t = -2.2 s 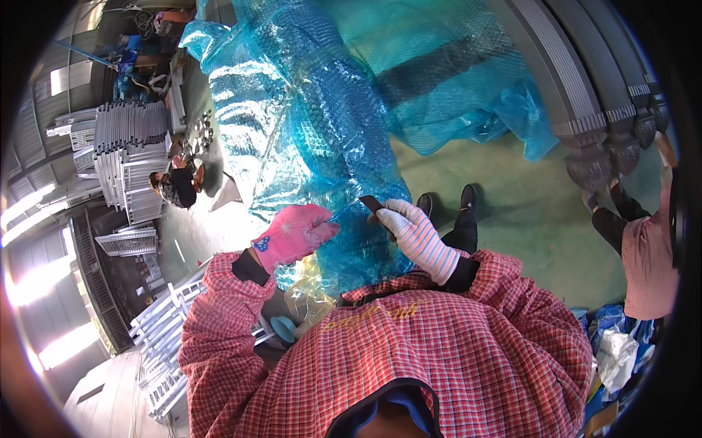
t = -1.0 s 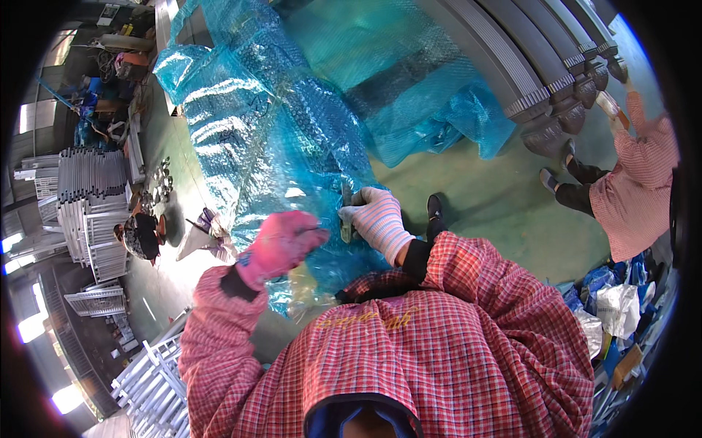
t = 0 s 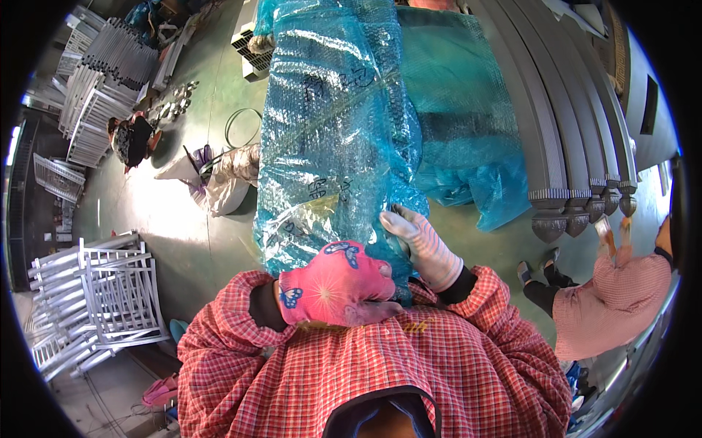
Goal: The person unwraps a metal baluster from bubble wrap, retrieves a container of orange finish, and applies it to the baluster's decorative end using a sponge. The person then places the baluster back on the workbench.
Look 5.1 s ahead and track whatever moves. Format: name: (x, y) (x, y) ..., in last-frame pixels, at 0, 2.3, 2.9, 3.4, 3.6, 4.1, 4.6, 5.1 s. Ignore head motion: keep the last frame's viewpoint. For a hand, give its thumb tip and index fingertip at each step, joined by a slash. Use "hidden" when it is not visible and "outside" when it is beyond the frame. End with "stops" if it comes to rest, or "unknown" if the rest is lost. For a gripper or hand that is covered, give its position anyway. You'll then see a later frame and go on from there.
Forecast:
blue bubble wrap sheet: (335, 137) (375, 100) (226, 171) (287, 212) (240, 237) (252, 254) (312, 166) (343, 168)
utility knife: (397, 219) hidden (398, 157) (492, 152) (289, 214) (287, 272) (420, 272) (458, 257)
wad of yellowish packing tape: hidden (284, 174) (211, 177) (157, 183) (218, 167) (261, 217) (293, 252) (208, 213)
left hand: (393, 315)/(372, 300) (313, 111)/(311, 112) (140, 186)/(147, 195) (110, 139)/(111, 132) (230, 81)/(210, 85) (272, 158)/(248, 132) (314, 239)/(287, 186) (191, 192)/(184, 189)
right hand: (383, 219)/(373, 213) (388, 92)/(382, 90) (396, 166)/(401, 157) (484, 139)/(470, 138) (319, 251)/(300, 256) (298, 299)/(285, 288) (394, 269)/(391, 262) (443, 246)/(439, 240)

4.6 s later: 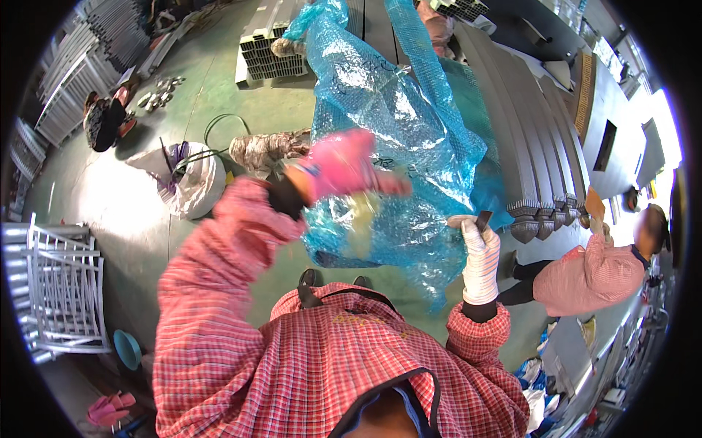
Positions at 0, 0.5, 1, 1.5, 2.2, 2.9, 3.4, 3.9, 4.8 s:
blue bubble wrap sheet: (395, 137) (384, 158) (386, 157) (390, 154) (365, 122) (353, 110) (373, 105) (377, 140) (375, 155)
utility knife: (482, 222) (491, 223) (513, 179) (506, 185) (482, 110) (373, 88) (453, 87) (452, 104) (463, 192)
wad of yellowish packing tape: (362, 214) (216, 189) (227, 292) (235, 301) (292, 163) (325, 129) (297, 143) (222, 303) (211, 281)
left hand: (398, 195)/(363, 152) (202, 161)/(194, 157) (212, 289)/(207, 288) (216, 301)/(216, 303) (314, 105)/(307, 97) (358, 70)/(344, 83) (280, 95)/(288, 103) (188, 294)/(192, 293) (185, 273)/(189, 272)
right hand: (464, 220)/(451, 223) (479, 216)/(471, 215) (501, 177)/(498, 182) (493, 187)/(492, 190) (472, 109)/(469, 108) (358, 91)/(359, 93) (439, 81)/(438, 83) (442, 102)/(442, 111) (450, 188)/(449, 184)

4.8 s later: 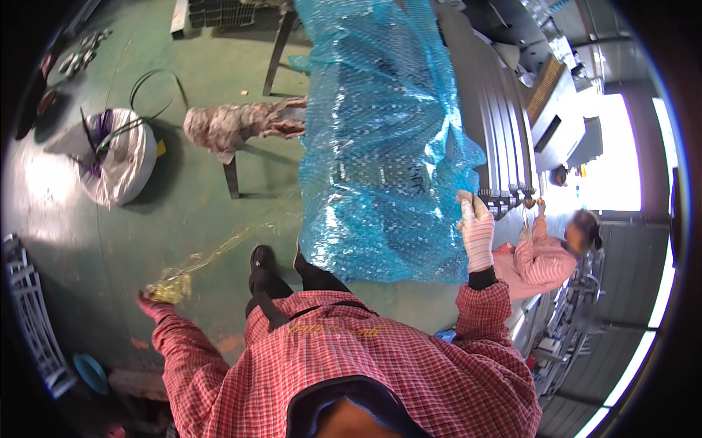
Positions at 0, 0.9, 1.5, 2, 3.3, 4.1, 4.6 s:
blue bubble wrap sheet: (384, 148) (436, 131) (434, 130) (389, 152) (394, 167) (310, 151) (423, 186)
utility knife: (475, 204) (470, 197) (471, 196) hidden (274, 237) (406, 309) (445, 351)
wad of yellowish packing tape: (171, 288) (429, 225) (422, 224) (265, 178) (239, 307) (379, 295) (478, 336)
left hand: (139, 286)/(144, 284) (472, 215)/(455, 186) (459, 199)/(453, 193) (222, 102)/(228, 99) (220, 320)/(225, 319) (376, 287)/(380, 280) (491, 331)/(488, 327)
right hand: (465, 198)/(460, 192) (465, 202)/(463, 202) (471, 195)/(470, 192) (464, 184)/(462, 186) (267, 236)/(259, 234) (402, 307)/(400, 304) (443, 349)/(445, 342)

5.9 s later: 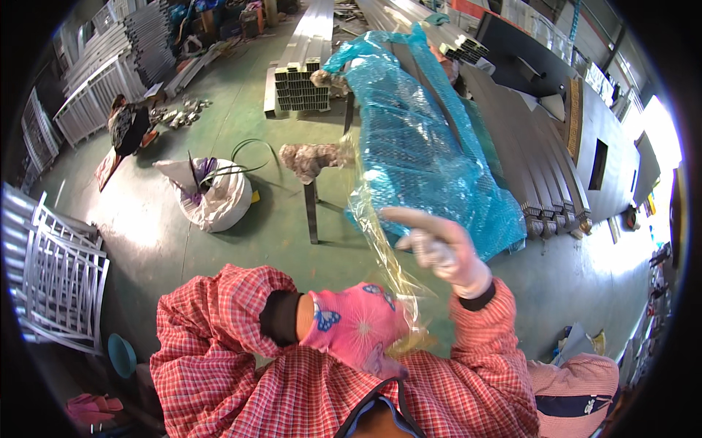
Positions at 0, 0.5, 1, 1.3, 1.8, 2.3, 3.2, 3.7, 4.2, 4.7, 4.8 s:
utility knife: hidden hidden hidden hidden hidden hidden (332, 27) (340, 26) (366, 19) (372, 16) (374, 18)
wad of yellowish packing tape: (408, 328) (249, 291) (215, 182) (196, 145) (195, 102) (243, 47) (324, 29) (333, 26) (356, 20) stops
left hand: (401, 368)/(417, 335) (214, 331)/(246, 287) (194, 201)/(221, 169) (165, 158)/(194, 140) (160, 101)/(189, 98) (215, 40)/(233, 49) (285, 17)/outside (329, 30)/(343, 23) (350, 20)/(363, 17) (354, 15)/(362, 16) (357, 18)/(364, 19)
right hand: (420, 246)/(392, 229) (288, 318)/(258, 266) (244, 205)/(219, 187) (217, 155)/(207, 146) (213, 116)/(204, 103) (263, 50)/(254, 50) (324, 27)/(329, 29) (335, 23)/(335, 28) (362, 20)/(363, 23) (372, 17)/(371, 20) (376, 18)/(375, 20)

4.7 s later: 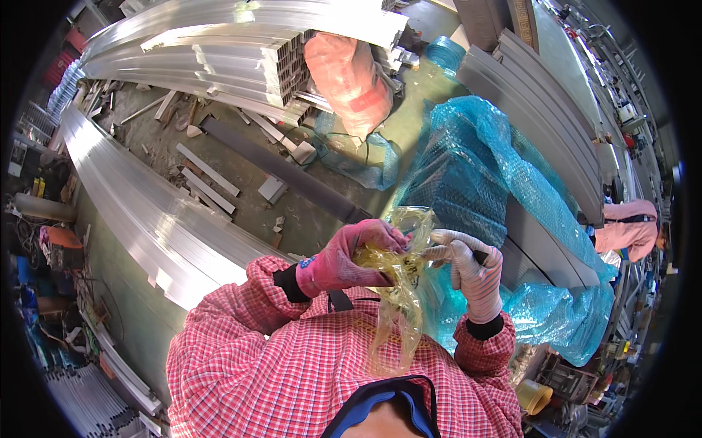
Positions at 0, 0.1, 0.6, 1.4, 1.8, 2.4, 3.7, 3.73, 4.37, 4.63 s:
utility knife: (474, 255) (460, 237) (323, 137) (297, 108) (315, 136) (326, 154) hidden hidden hidden hidden
wad of yellowish packing tape: (397, 266) (387, 249) (294, 135) (277, 128) (338, 146) hidden (329, 167) (329, 167) (333, 159) (340, 152)
green plastic strapping band: hidden hidden hidden hidden (335, 153) (335, 153) (356, 166) (356, 166) (353, 164) (334, 163)
left hand: (389, 288)/(395, 253) (381, 268)/(385, 236) (293, 145)/(282, 135) (263, 132)/(259, 128) (279, 158)/(271, 161) (300, 209)/(284, 204) (300, 206)/(290, 201) (300, 206)/(290, 200) (301, 170)/(301, 169) (320, 164)/(323, 162)
right hand: (452, 242)/(436, 239) (444, 218)/(431, 216) (302, 154)/(320, 110) (274, 122)/(285, 118) (335, 143)/(345, 142) (329, 158)/(329, 158) (330, 160)/(333, 165) (330, 161)/(333, 165) (336, 155)/(339, 158) (346, 146)/(346, 149)

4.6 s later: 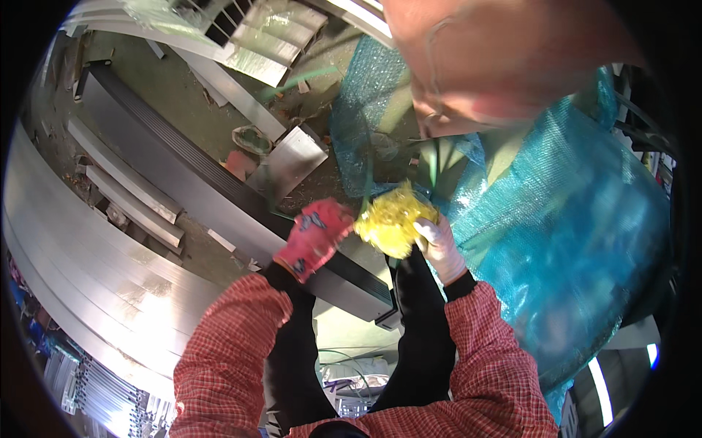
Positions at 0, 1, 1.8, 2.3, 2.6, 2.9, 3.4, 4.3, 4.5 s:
wad of yellowish packing tape: (394, 221) outside outside (548, 398) hidden hidden (549, 211) hidden hidden
green plastic strapping band: (367, 192) hidden outside (593, 337) hidden hidden (574, 73) (571, 102) (527, 41)
orange woven sack: (499, 60) (499, 60) (499, 60) (482, 72) (418, 70) (472, 93) (494, 119) (543, 118) (525, 112)
right hand: (415, 220)/(410, 207) outside unknown

